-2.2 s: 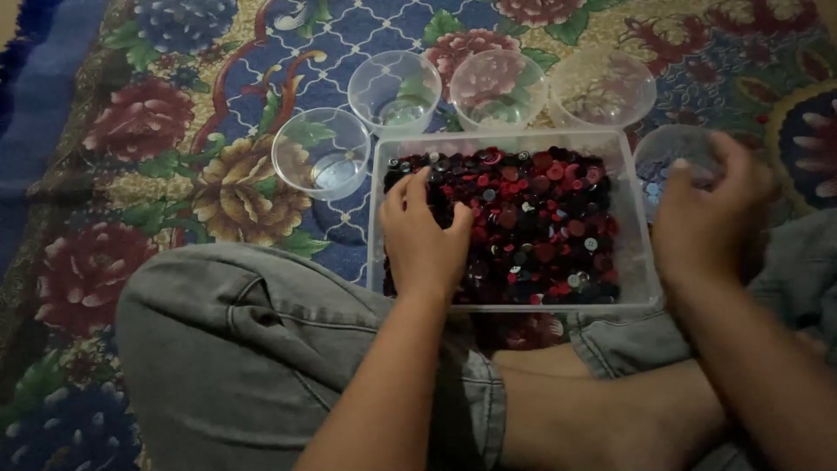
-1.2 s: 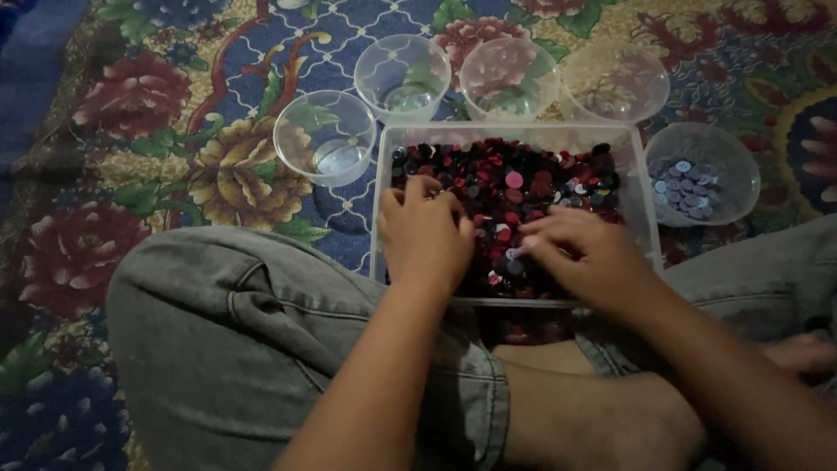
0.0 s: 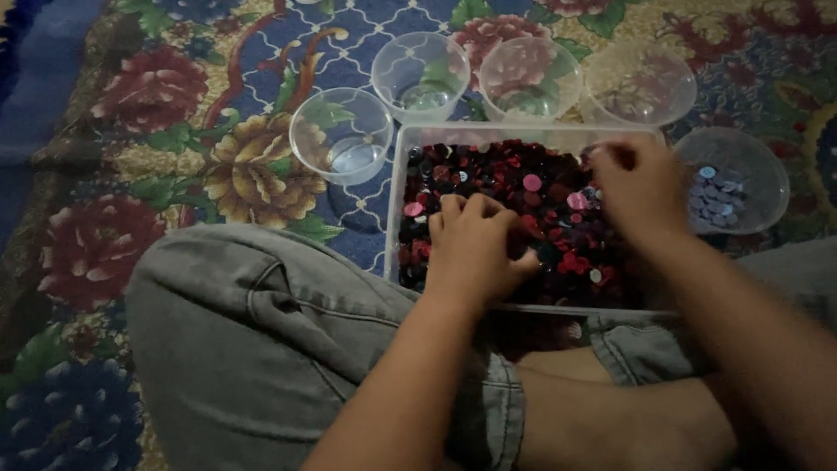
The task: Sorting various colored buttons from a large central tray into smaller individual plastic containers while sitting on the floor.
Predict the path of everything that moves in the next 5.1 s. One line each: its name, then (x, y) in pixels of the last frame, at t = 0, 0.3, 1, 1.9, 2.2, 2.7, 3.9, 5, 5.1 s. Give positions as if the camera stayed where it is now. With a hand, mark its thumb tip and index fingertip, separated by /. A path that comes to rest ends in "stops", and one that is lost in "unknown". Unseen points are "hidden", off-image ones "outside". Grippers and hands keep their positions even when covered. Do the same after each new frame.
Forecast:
left hand: (528, 255)/(510, 231) (518, 251)/(516, 241) (515, 231)/(514, 227) (504, 224)/(508, 217) (503, 218)/(507, 212) (502, 207)/(487, 195) (552, 212)/(553, 218) (540, 231)/(543, 221) (500, 207)/(498, 188)
right hand: (599, 154)/(605, 154) (747, 170)/(775, 150) (574, 220)/(575, 209) (591, 205)/(597, 198) (587, 201)/(590, 192) (745, 170)/(774, 146) (650, 196)/(654, 165) (576, 229)/(573, 217) (626, 202)/(623, 191)

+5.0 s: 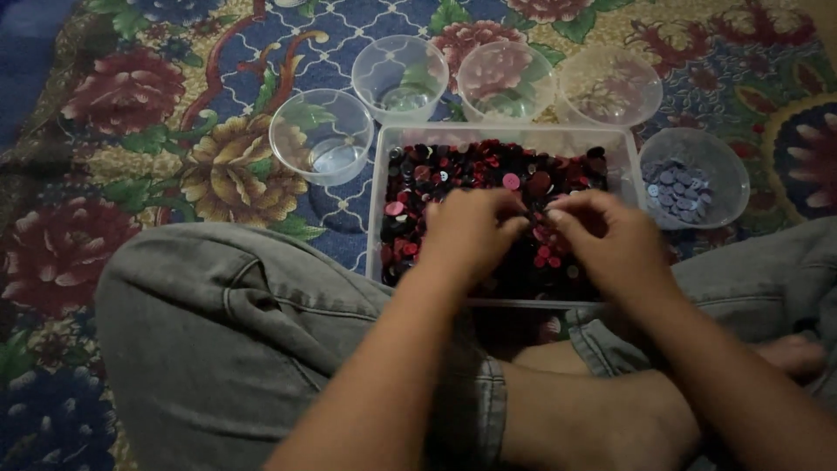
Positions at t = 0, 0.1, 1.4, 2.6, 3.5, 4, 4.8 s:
left hand: (516, 226)/(519, 217) (477, 203)/(475, 185) (497, 212)/(488, 222) (514, 186)/(509, 173) (469, 185)/(463, 182) (466, 193)/(464, 194) (522, 217)/(524, 208)
right hand: (550, 223)/(547, 212) (597, 197)/(594, 186) (584, 215)/(574, 188) (616, 161)/(580, 163) (557, 207)/(562, 197) (570, 195)/(578, 187) (535, 220)/(529, 208)

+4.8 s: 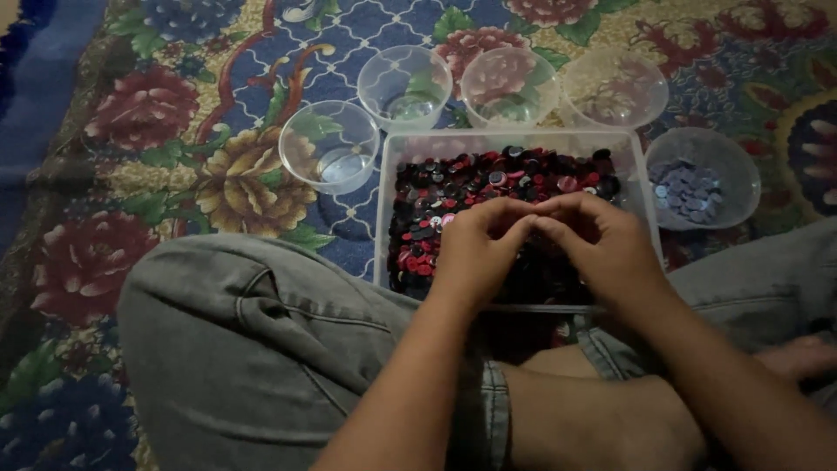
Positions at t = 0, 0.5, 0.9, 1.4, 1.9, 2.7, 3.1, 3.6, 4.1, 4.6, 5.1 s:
small blue button: hidden hidden hidden hidden (558, 233) (611, 194) hidden hidden hidden hidden hidden
small blue button: hidden hidden hidden hidden hidden (468, 197) (475, 211) (671, 117) hidden hidden hidden
left hand: (530, 225)/(532, 216) (455, 200)/(453, 186) (425, 205)/(426, 205) (427, 205)/(427, 208) (432, 209)/(425, 208) (463, 204)/(464, 201) (470, 219)/(462, 221) (671, 121)/(657, 127) (457, 233)/(458, 222) (482, 233)/(479, 221) (478, 238)/(473, 228)
right hand: (543, 228)/(537, 215) (699, 168)/(712, 157) (632, 186)/(624, 175) (562, 256)/(559, 232) (566, 244)/(568, 231) (614, 201)/(615, 193) (677, 197)/(690, 175) (582, 223)/(585, 228) (589, 233)/(567, 215) (561, 229)/(551, 215) (505, 227)/(504, 216)

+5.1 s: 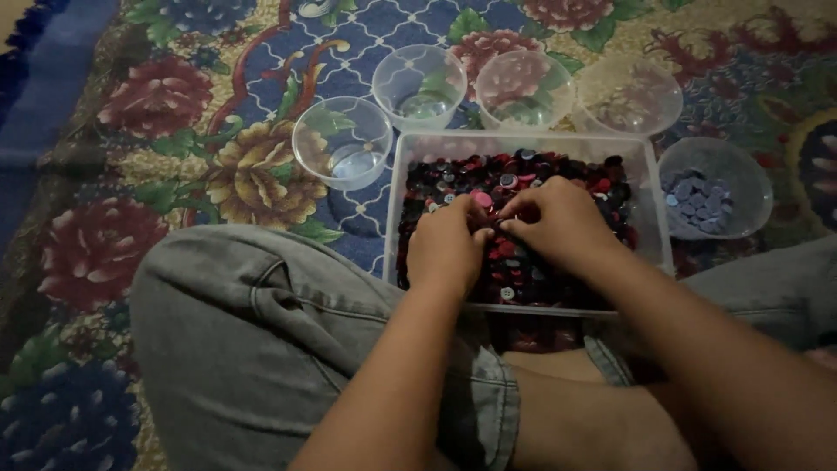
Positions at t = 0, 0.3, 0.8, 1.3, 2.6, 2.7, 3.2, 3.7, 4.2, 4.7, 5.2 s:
small blue button: (498, 221) (520, 225) (561, 231) (555, 234) hidden hidden hidden hidden hidden hidden hidden
left hand: (485, 239)/(480, 229) (489, 231)/(483, 225) (494, 232)/(494, 225) (496, 241)/(498, 236) (525, 200)/(523, 199) (582, 184)/(574, 189) (567, 206)/(550, 208) (495, 220)/(484, 205) (533, 209)/(527, 195) (503, 191)/(492, 206) (497, 194)/(484, 202)
right hand: (512, 229)/(511, 218) (530, 237)/(533, 229) (565, 238)/(567, 230) (557, 243)/(565, 222) (621, 219)/(610, 206) (606, 227)/(594, 214) (588, 239)/(577, 226) (568, 223)/(565, 195) (565, 223)/(564, 207) (576, 213)/(579, 195) (614, 206)/(596, 187)

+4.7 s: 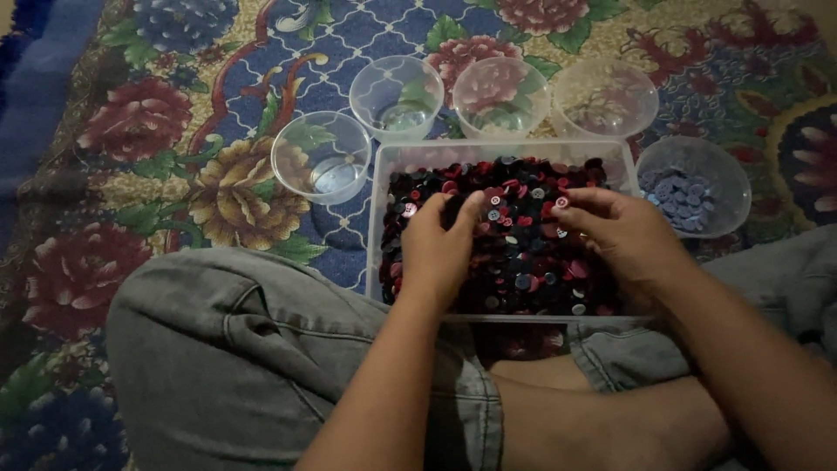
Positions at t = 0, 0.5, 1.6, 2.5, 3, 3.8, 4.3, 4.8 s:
left hand: (480, 197)/(471, 211) (474, 200)/(463, 208) (475, 204)/(470, 206) (490, 200)/(481, 192) (511, 222)/(510, 221) (464, 209)/(460, 206) (465, 235)/(459, 226) (466, 238)/(458, 232)
right hand: (555, 215)/(558, 196) (592, 207)/(574, 188) (499, 282)/(475, 252) (580, 219)/(565, 203) (547, 229)/(537, 210) (710, 172)/(718, 174) (619, 217)/(604, 187) (506, 207)/(493, 196)

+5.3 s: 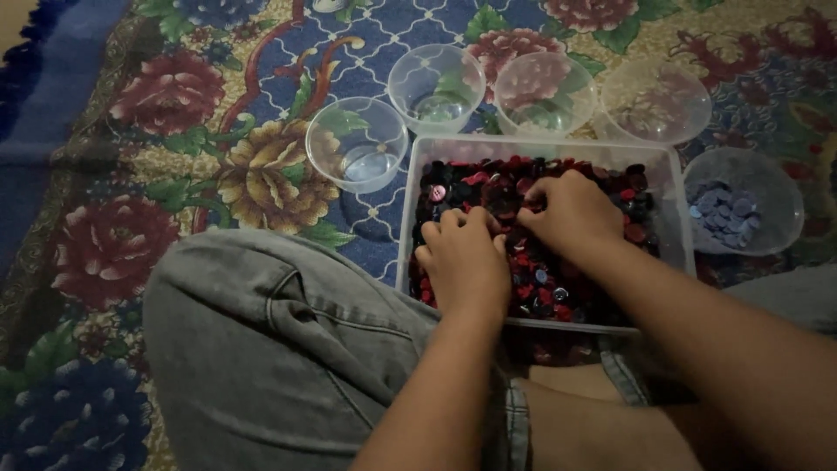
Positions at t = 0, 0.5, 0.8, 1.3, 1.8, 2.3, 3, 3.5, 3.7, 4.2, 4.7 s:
small blue button: hidden hidden hidden hidden hidden (540, 228) (604, 208) (607, 226) (574, 242) hidden hidden
left hand: (498, 240)/(493, 236) (502, 241)/(495, 238) (503, 239)/(496, 239) (524, 234)/(509, 229) (524, 235)/(509, 233) (521, 235)/(507, 233) (518, 230)/(506, 228) (520, 227)/(515, 224) (564, 249)/(560, 243) (486, 211)/(469, 185) (512, 246)/(481, 204)
right hand: (527, 212)/(534, 202) (521, 223)/(521, 209) (536, 262)/(521, 246) (574, 234)/(566, 220) (547, 229)/(546, 220) (553, 234)/(549, 220) (603, 219)/(601, 217) (619, 243)/(608, 219) (588, 254)/(577, 245) (778, 189)/(806, 172) (612, 226)/(615, 215)

